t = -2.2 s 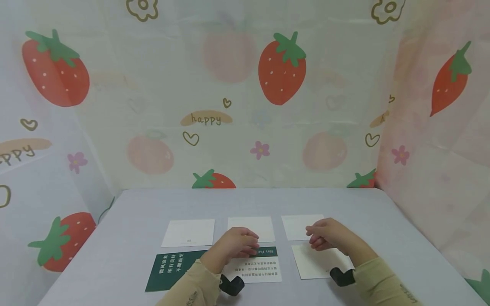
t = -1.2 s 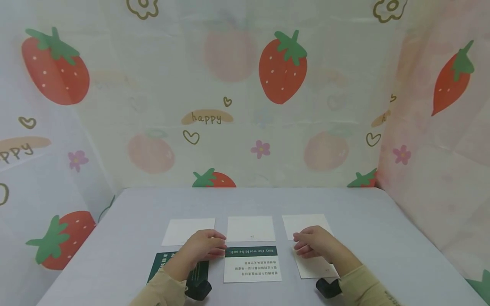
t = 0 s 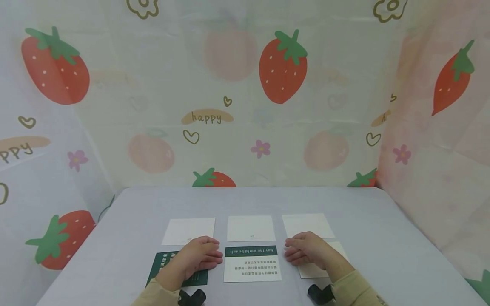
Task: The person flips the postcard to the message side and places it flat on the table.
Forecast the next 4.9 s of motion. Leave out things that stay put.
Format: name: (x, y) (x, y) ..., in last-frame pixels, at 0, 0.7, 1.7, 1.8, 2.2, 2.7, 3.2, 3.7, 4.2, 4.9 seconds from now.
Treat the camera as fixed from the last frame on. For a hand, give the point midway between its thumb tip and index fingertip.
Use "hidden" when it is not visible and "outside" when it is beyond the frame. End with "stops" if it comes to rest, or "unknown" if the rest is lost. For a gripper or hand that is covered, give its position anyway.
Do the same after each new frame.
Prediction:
left hand: (219, 238) (221, 238) (221, 237) (222, 238) (226, 240) (230, 245) (230, 249) (229, 248) (227, 246) (228, 244)

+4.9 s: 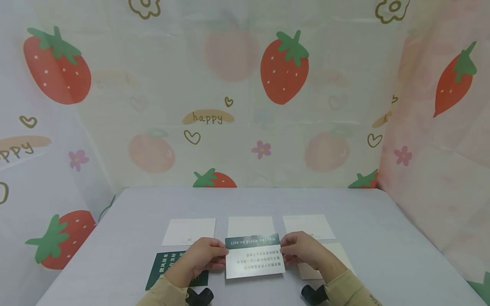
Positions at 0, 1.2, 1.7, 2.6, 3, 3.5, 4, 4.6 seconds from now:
white postcard with green stripe: (254, 256) (251, 250) (251, 246) (249, 245) (250, 245) stops
left hand: (228, 245) (225, 238) (224, 235) (223, 236) stops

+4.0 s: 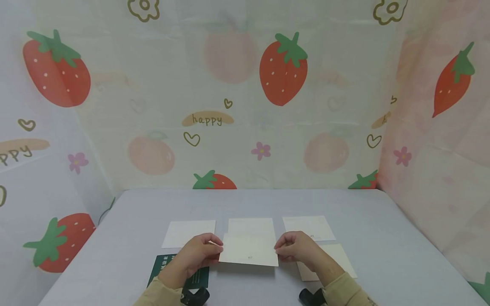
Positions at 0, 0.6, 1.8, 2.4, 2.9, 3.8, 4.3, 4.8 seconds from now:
white postcard with green stripe: (250, 249) (250, 250) (250, 259) (251, 263) (252, 264) stops
left hand: (223, 239) (224, 241) (222, 249) (223, 252) (224, 253) (224, 252) (220, 246) (208, 239)
right hand: (270, 243) (272, 240) (271, 248) (271, 251) (272, 251) (273, 249) (272, 244) (257, 236)

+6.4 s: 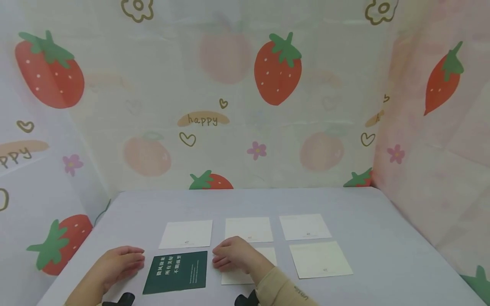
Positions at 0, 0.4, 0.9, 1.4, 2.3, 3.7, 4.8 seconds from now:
dark green postcard with white back: (177, 272) (175, 272) (175, 272) (175, 271) (174, 270) (181, 260) (182, 255)
left hand: (148, 246) (148, 248) (150, 249) (152, 248) (155, 249) (159, 248) (159, 247)

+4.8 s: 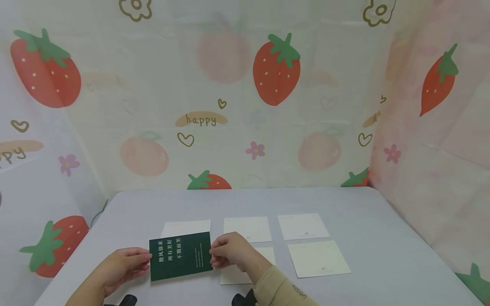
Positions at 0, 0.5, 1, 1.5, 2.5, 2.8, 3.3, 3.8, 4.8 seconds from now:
dark green postcard with white back: (181, 256) (180, 255) (180, 254) (180, 257) (178, 260) (177, 263) (176, 269) stops
left hand: (157, 248) (157, 248) (159, 250) (159, 250) (156, 250) (155, 254) (152, 260) (154, 261) (156, 244)
right hand: (209, 245) (211, 244) (210, 243) (210, 244) (209, 247) (208, 250) (206, 256) (207, 257) (216, 238)

